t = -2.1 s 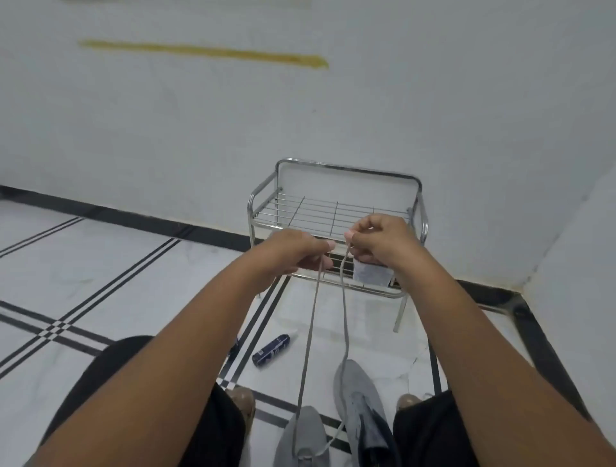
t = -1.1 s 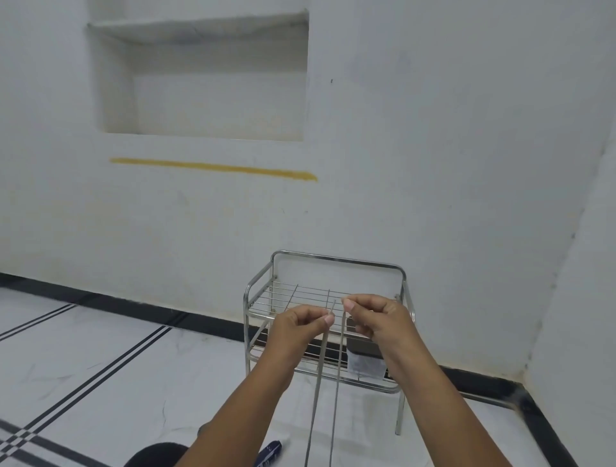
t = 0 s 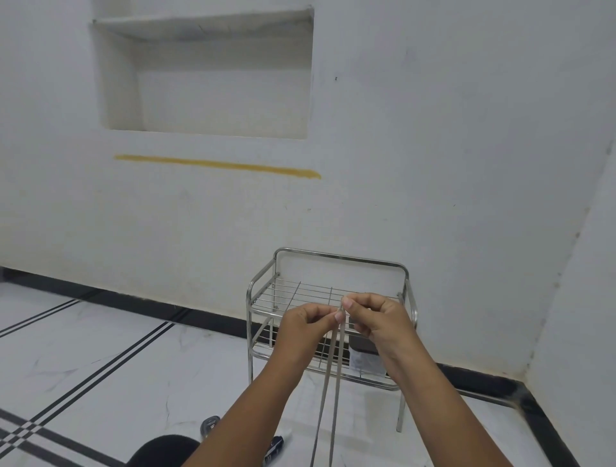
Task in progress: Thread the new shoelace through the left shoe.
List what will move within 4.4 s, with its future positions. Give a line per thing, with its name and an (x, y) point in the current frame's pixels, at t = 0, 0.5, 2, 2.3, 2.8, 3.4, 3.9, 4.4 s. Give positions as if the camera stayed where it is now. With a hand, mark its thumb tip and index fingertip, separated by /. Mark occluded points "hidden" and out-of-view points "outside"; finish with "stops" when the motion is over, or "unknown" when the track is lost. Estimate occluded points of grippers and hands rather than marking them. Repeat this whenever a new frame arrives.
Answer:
cream flat shoelace: (330, 395) (325, 409) outside outside outside outside outside outside
left hand: (343, 312)/(343, 310) (343, 308)/(342, 308) outside outside outside outside outside outside
right hand: (343, 299)/(341, 298) (341, 298)/(340, 297) outside outside outside outside stops

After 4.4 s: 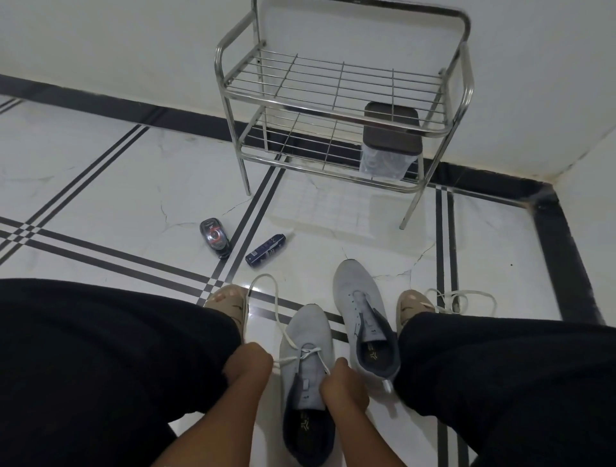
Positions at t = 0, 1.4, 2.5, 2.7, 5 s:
left hand: (259, 353)/(256, 355) (275, 319)/(279, 324) (320, 287)/(318, 287) (331, 280)/(333, 284) (301, 358)/(287, 356)
right hand: (334, 371)/(339, 367) (373, 262)/(363, 262) (346, 261)/(347, 262) (344, 270)/(335, 279) (434, 254)/(430, 258)

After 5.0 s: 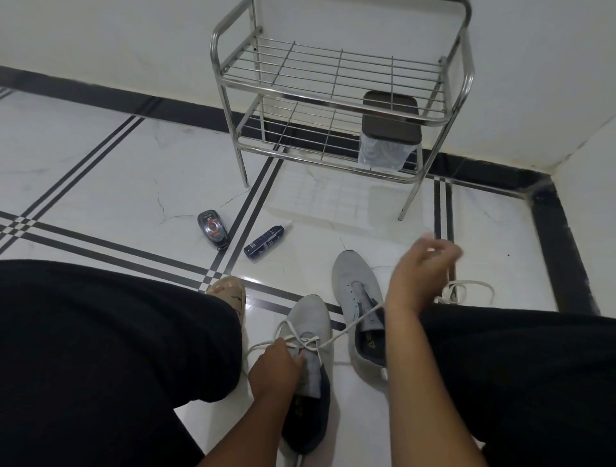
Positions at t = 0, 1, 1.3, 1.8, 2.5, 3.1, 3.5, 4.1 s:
gray left sneaker: (307, 374) (302, 373) (302, 371) (301, 370) (302, 371) (305, 365) (305, 360) (304, 359)
left hand: (301, 348)/(286, 345) (284, 343)/(285, 348) (286, 338)/(277, 338) (290, 350)/(290, 346) (285, 355)/(291, 356) (247, 267)/(247, 275) (243, 324)/(253, 320) (254, 343)/(249, 347)
right hand: (433, 242)/(429, 247) (322, 346)/(321, 349) (332, 334)/(335, 329) (310, 328)/(301, 331) (304, 351)/(299, 346) (334, 369)/(333, 363) (333, 364)/(333, 361) (335, 362)/(337, 360)

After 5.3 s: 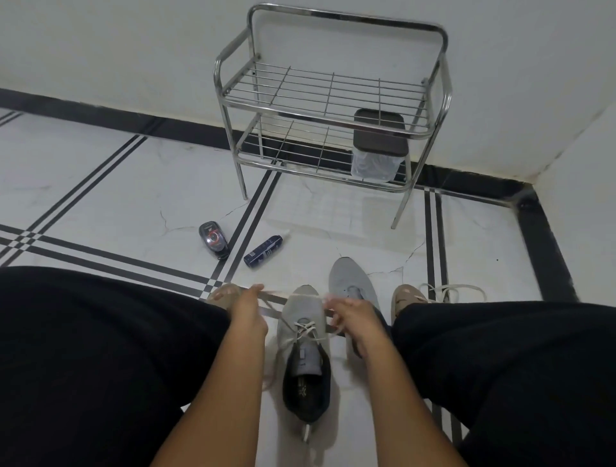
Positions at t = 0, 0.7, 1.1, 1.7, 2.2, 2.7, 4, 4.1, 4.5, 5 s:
cream flat shoelace: (302, 327) (312, 318) (306, 327) (308, 330) (310, 331) (309, 327) (308, 326) (308, 325) (303, 329) (304, 329)
left hand: (267, 287)/(261, 289) (314, 311)/(321, 317) (302, 312)/(305, 319) (301, 332)/(300, 335) (308, 338)/(305, 339) (310, 333)/(308, 333) (288, 333)/(285, 336) (292, 331)/(287, 327) (279, 331)/(282, 337) (289, 345)/(288, 343)
right hand: (326, 298)/(324, 309) (340, 295)/(334, 297) (348, 311)/(340, 309) (324, 351)/(316, 349) (319, 346)/(314, 348) (316, 343)/(313, 347) (392, 309)/(399, 308) (353, 310)/(357, 292) (333, 336)/(330, 333) (335, 282)/(327, 269)

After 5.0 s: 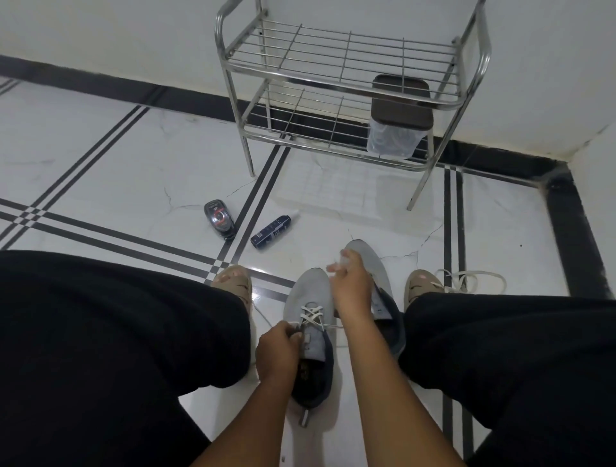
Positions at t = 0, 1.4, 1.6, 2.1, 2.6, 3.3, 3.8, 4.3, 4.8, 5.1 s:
left hand: (296, 331)/(295, 329) (235, 290)/(242, 288) (265, 274)/(266, 286) (261, 301)/(258, 308) (282, 331)/(272, 326) (315, 273)/(322, 280) (260, 285)/(257, 291) (316, 296)/(316, 313) (325, 299)/(324, 304) (307, 303)/(308, 306)
right hand: (346, 269)/(338, 255) (339, 349)/(345, 344) (337, 348)/(345, 343) (337, 346)/(344, 343) (335, 344)/(342, 341) (292, 298)/(289, 292) (361, 295)/(358, 301) (339, 299)/(334, 299) (334, 301)/(333, 295) (327, 336)/(329, 330)

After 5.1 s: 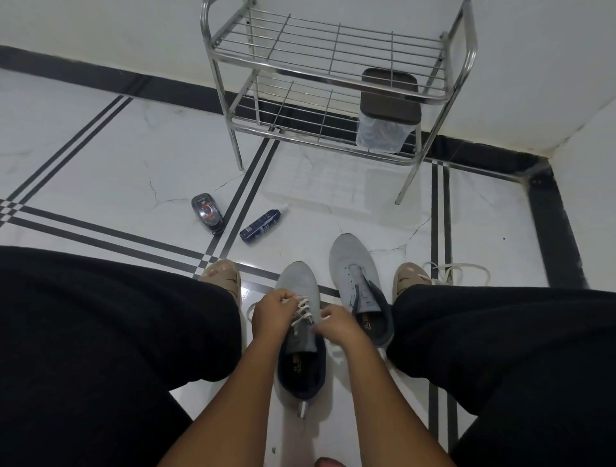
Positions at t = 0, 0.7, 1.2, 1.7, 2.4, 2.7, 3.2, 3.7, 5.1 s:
left hand: (296, 297)/(297, 299) (305, 319)/(309, 318) (308, 317)/(309, 316) (287, 329)/(271, 327) (279, 315)/(279, 318) (271, 320)/(273, 327) (276, 332)/(278, 330) (275, 332)/(278, 326) (241, 312)/(245, 315)
right hand: (317, 328)/(318, 323) (319, 337)/(310, 332) (323, 326)/(322, 323) (421, 255)/(423, 248) (356, 302)/(362, 288) (329, 322)/(325, 323) (326, 281)/(318, 269) (294, 325)/(288, 328) (320, 340)/(324, 333)

